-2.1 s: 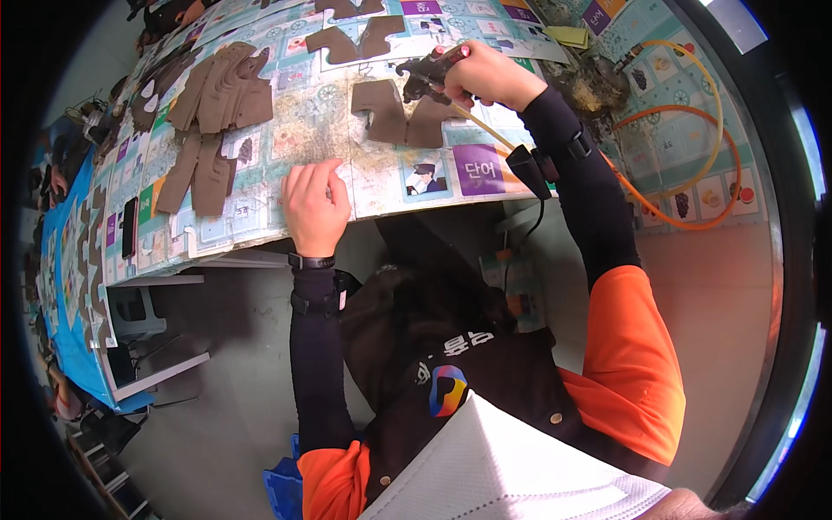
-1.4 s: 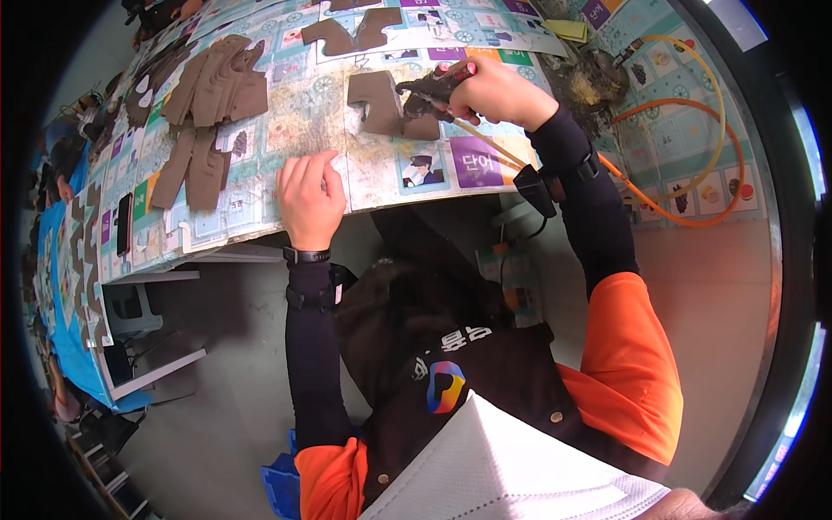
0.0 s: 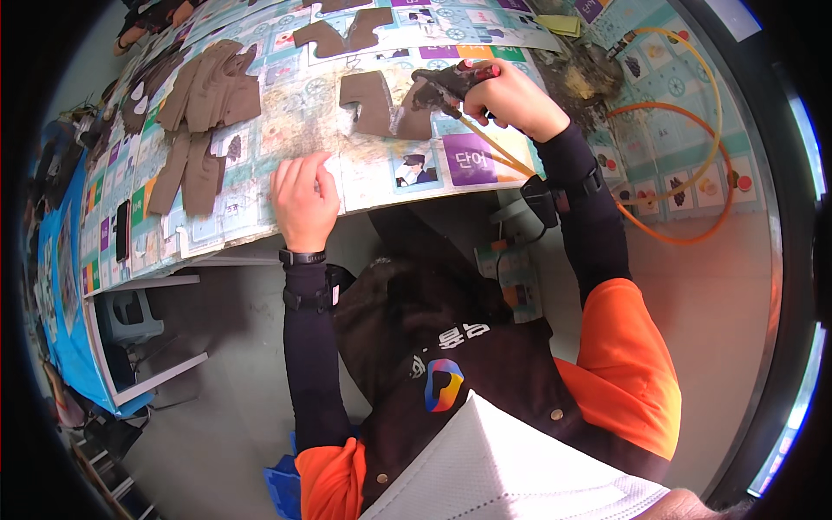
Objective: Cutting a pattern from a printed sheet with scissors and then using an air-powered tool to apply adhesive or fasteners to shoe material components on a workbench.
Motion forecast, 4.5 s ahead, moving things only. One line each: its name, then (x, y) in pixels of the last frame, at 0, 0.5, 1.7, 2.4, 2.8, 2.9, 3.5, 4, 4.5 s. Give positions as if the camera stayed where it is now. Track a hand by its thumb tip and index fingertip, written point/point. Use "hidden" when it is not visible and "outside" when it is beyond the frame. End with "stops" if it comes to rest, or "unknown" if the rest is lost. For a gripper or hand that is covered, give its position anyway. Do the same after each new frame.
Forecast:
black spray gun with hoses: (449, 84) (460, 68) (455, 92) (520, 96) (543, 128) (543, 133) (550, 119) stops
brown V-shaped shoe piece: (391, 118) (391, 118) (391, 118) (391, 118) (423, 85) (452, 37) (421, 27) (431, 22) (431, 22)
left hand: (320, 165)/(327, 155) (318, 167)/(326, 155) (316, 164)/(325, 154) (325, 119)/(324, 122) (393, 54)/(379, 59) (420, 12)/(408, 16) (392, 30)/(393, 37) (338, 6)/(324, 14) (207, 163)/(183, 166)
right hand: (473, 104)/(483, 113) (482, 86)/(487, 97) (477, 113)/(483, 119) (531, 118)/(534, 100) (549, 148)/(555, 116) (543, 149)/(548, 119) (522, 155)/(522, 144) (529, 154)/(528, 148) (521, 142)/(522, 144)

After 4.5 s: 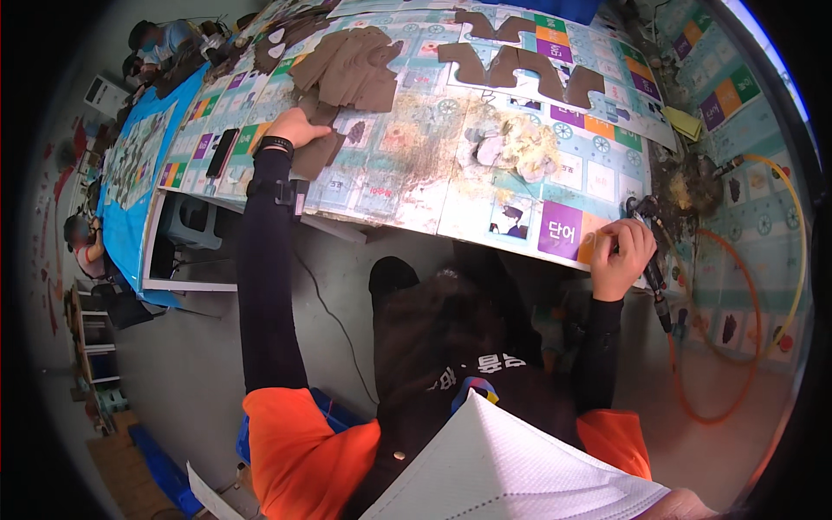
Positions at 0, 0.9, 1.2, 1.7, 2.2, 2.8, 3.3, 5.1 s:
black spray gun with hoses: (642, 213) (642, 213) (642, 213) (642, 213) (633, 221) (561, 102) (549, 93) (546, 95)
brown V-shaped shoe piece: (312, 140) (471, 121) (572, 98) (511, 159) stops
left hand: (327, 130)/(302, 122) (419, 71)/(421, 58) (524, 77)/(543, 66) (462, 143)/(493, 139) (448, 184)/(469, 176) (430, 180)/(446, 173) (424, 175)/(436, 174) unknown
right hand: (611, 230)/(611, 233) (610, 233)/(611, 235) (606, 232)/(606, 234) (606, 231)/(605, 234) (638, 250)/(648, 222) (576, 123)/(574, 121) (562, 117)/(561, 124) (564, 117)/(566, 121)

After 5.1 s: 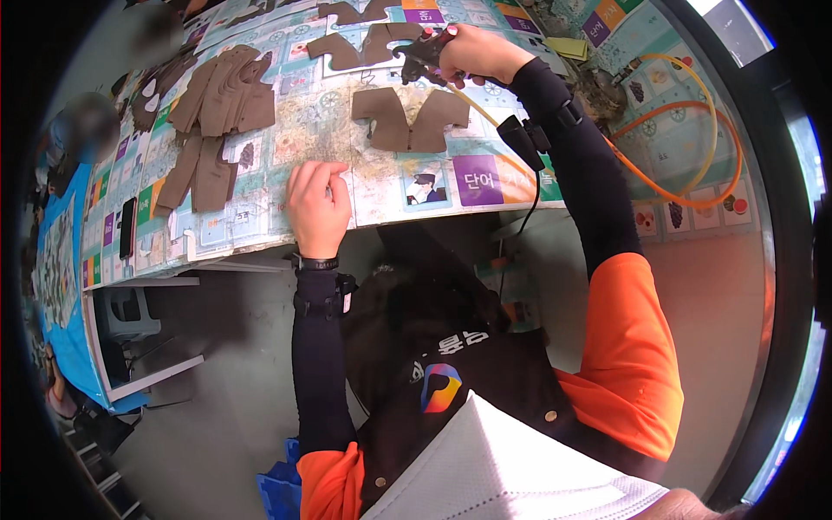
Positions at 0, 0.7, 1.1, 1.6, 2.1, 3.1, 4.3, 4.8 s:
black spray gun with hoses: (426, 55) (424, 60) (423, 62) (428, 73) (434, 87) (447, 108) (472, 77) (479, 73)
right hand: (450, 71)/(453, 73) (447, 79)/(456, 77) (446, 79)/(454, 77) (455, 91)/(462, 89) (464, 108)/(470, 107) (482, 135)/(485, 131) (494, 94)/(496, 103) (497, 89)/(502, 98)

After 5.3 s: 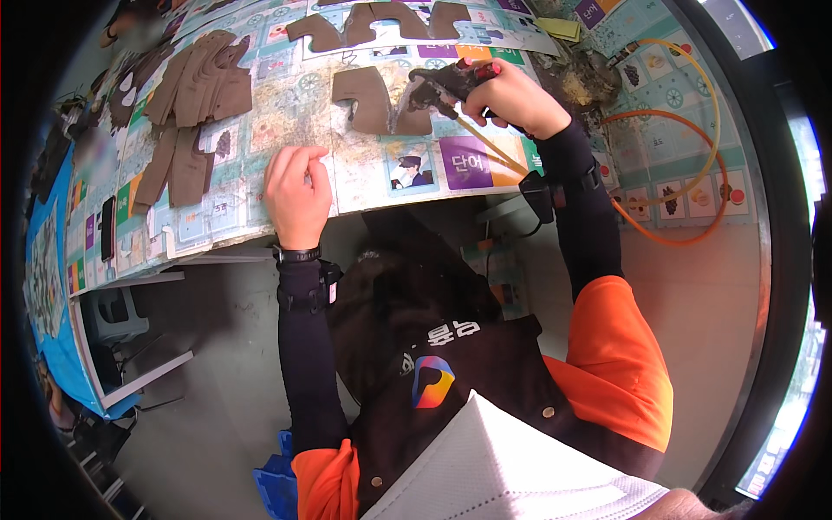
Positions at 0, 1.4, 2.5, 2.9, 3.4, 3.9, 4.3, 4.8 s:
black spray gun with hoses: (449, 82) (527, 127) stops
brown V-shaped shoe piece: (390, 116) (390, 116) (390, 116) (390, 116) (390, 107) (426, 42) (413, 8) outside
left hand: (310, 160)/(320, 154) (306, 155)/(315, 151) (308, 151)/(309, 141) (332, 124)/(326, 122) (346, 98)/(343, 108) (397, 24)/(395, 34) outside outside
right hand: (474, 108)/(481, 109) (590, 70)/(573, 55) (684, 13)/outside (492, 190)/(486, 178) (514, 157)/(513, 151) (512, 155)/(513, 148) (503, 169)/(507, 155) (498, 177)/(502, 163)

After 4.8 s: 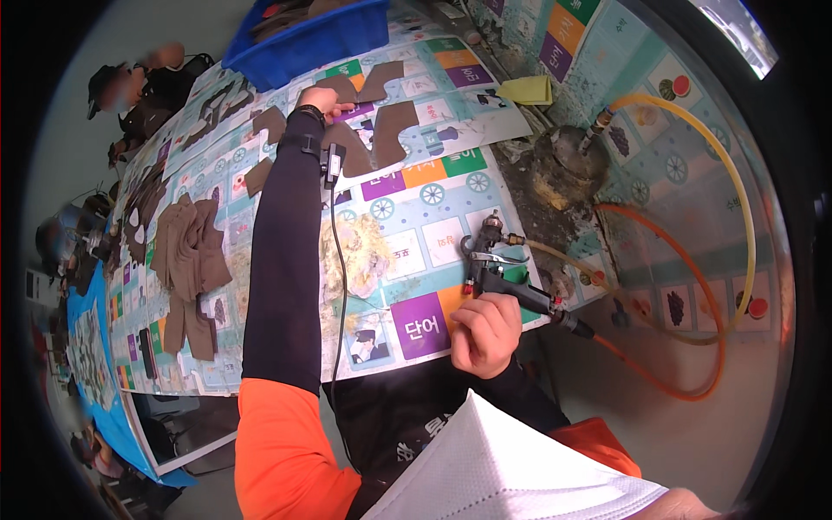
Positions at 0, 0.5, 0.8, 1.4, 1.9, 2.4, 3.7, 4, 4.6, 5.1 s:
left hand: (334, 92)/(337, 95) (341, 80)/(338, 95) (284, 131)/(292, 131) (268, 324)/(266, 316) (267, 325)/(266, 318) (266, 324)/(266, 316) (266, 324)/(267, 316) (266, 325)/(266, 316) (267, 320)/(268, 314) (265, 315)/(266, 308)
right hand: (463, 323)/(460, 313) (470, 317)/(472, 311) (466, 308)/(466, 304) (465, 294)/(461, 295) stops

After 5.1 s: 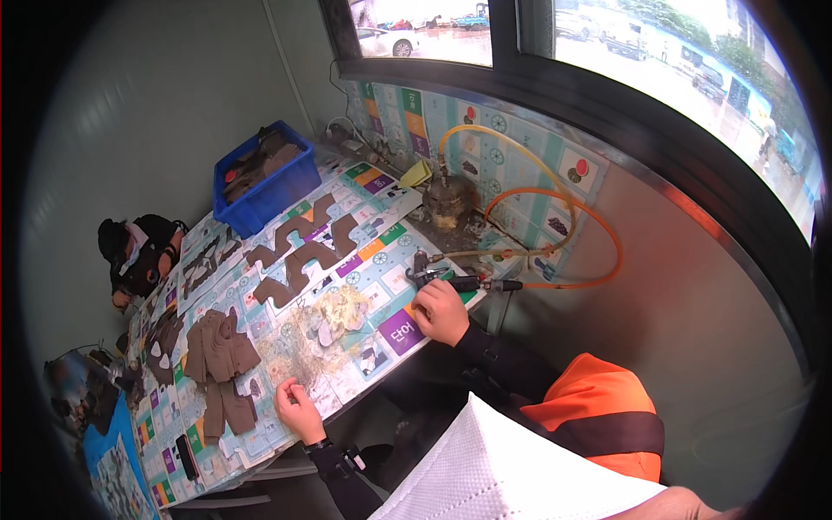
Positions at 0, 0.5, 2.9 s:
left hand: (294, 386)/(293, 382) (288, 386)/(288, 381) (276, 378)/(273, 371)

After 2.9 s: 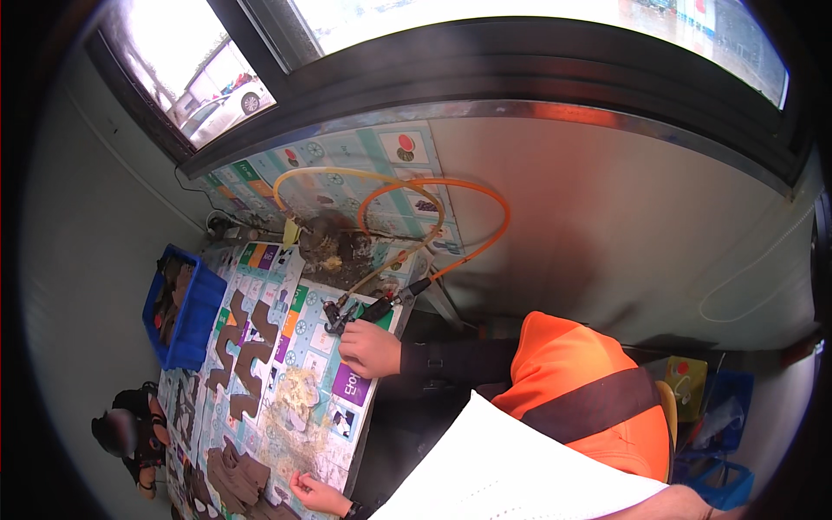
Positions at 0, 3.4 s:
left hand: (292, 474)/(287, 469) (315, 471)/(311, 467)

